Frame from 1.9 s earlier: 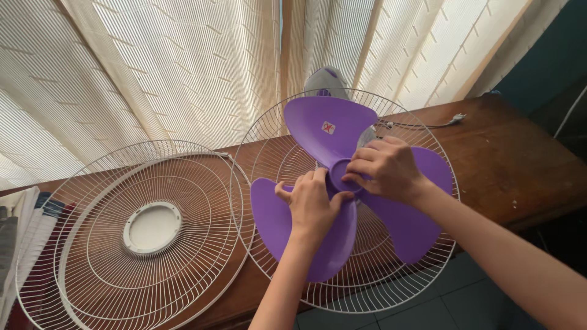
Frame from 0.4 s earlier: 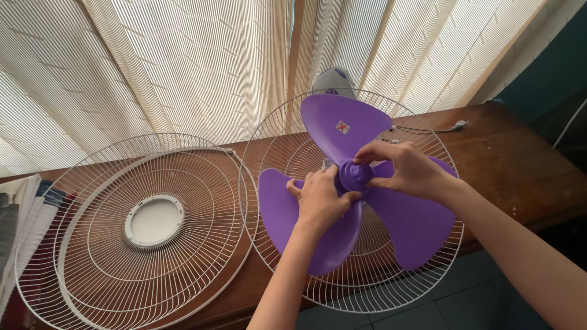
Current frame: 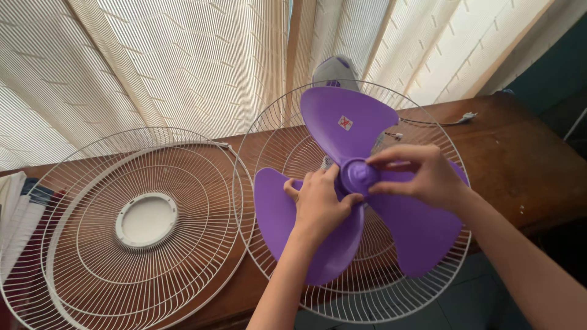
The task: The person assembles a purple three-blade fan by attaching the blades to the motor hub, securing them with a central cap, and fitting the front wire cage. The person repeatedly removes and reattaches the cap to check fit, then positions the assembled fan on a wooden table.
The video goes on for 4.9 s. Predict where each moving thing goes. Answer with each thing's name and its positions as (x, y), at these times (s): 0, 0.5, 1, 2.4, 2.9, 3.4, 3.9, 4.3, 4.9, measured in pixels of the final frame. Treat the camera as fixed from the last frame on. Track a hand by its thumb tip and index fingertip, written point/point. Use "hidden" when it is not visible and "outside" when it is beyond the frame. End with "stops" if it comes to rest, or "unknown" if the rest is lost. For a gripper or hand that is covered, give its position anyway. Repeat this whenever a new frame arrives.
left hand: (362, 198)/(343, 168) (359, 199)/(336, 164) (356, 193)/(337, 163) (349, 190)/(335, 164) (348, 186)/(338, 173) (348, 188)/(339, 176) (348, 187)/(338, 172) (344, 183)/(339, 177) (334, 186)/(338, 175)
right hand: (376, 191)/(367, 161) (377, 193)/(376, 162) (367, 185)/(366, 157) (366, 177)/(366, 157) (372, 186)/(350, 167) (359, 188)/(359, 159) (364, 197)/(350, 174) (361, 193)/(355, 164) (357, 197)/(345, 164)

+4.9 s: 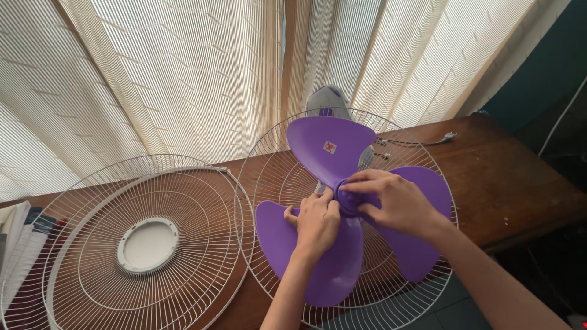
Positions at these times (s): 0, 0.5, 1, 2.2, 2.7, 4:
right hand: (354, 212)/(342, 183) (357, 211)/(343, 181) (355, 210)/(340, 178) (346, 201)/(363, 183) (346, 202)/(354, 183) (346, 202)/(363, 192)

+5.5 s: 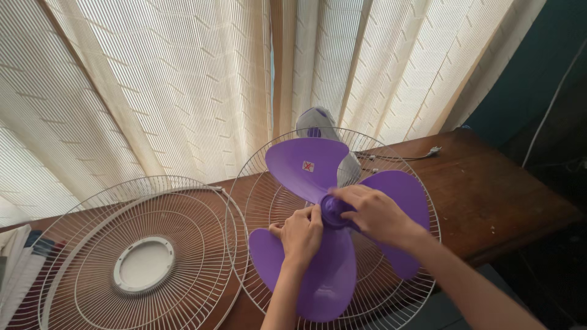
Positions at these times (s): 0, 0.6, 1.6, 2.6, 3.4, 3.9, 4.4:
right hand: (339, 214)/(336, 188) (323, 203)/(349, 216) (329, 208)/(354, 206) (330, 204)/(353, 208) (335, 207)/(348, 199) (326, 206)/(349, 204) (333, 204)/(348, 201)

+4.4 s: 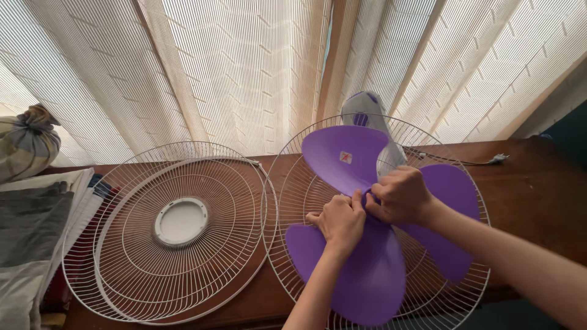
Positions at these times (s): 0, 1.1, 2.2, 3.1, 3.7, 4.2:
purple three-blade fan propeller: (375, 204) (378, 201) (371, 193) (375, 196) (375, 196) (371, 192)
left hand: (358, 190)/(356, 212) (317, 188)/(315, 190) (339, 218)/(347, 216) (371, 179)/(351, 181) (370, 179)/(350, 183) (365, 179)/(350, 185)
right hand: (369, 197)/(386, 197) (372, 207)/(398, 202) (368, 200)/(384, 182) (369, 197)/(388, 192) (367, 195)/(385, 191) (367, 195)/(377, 180)

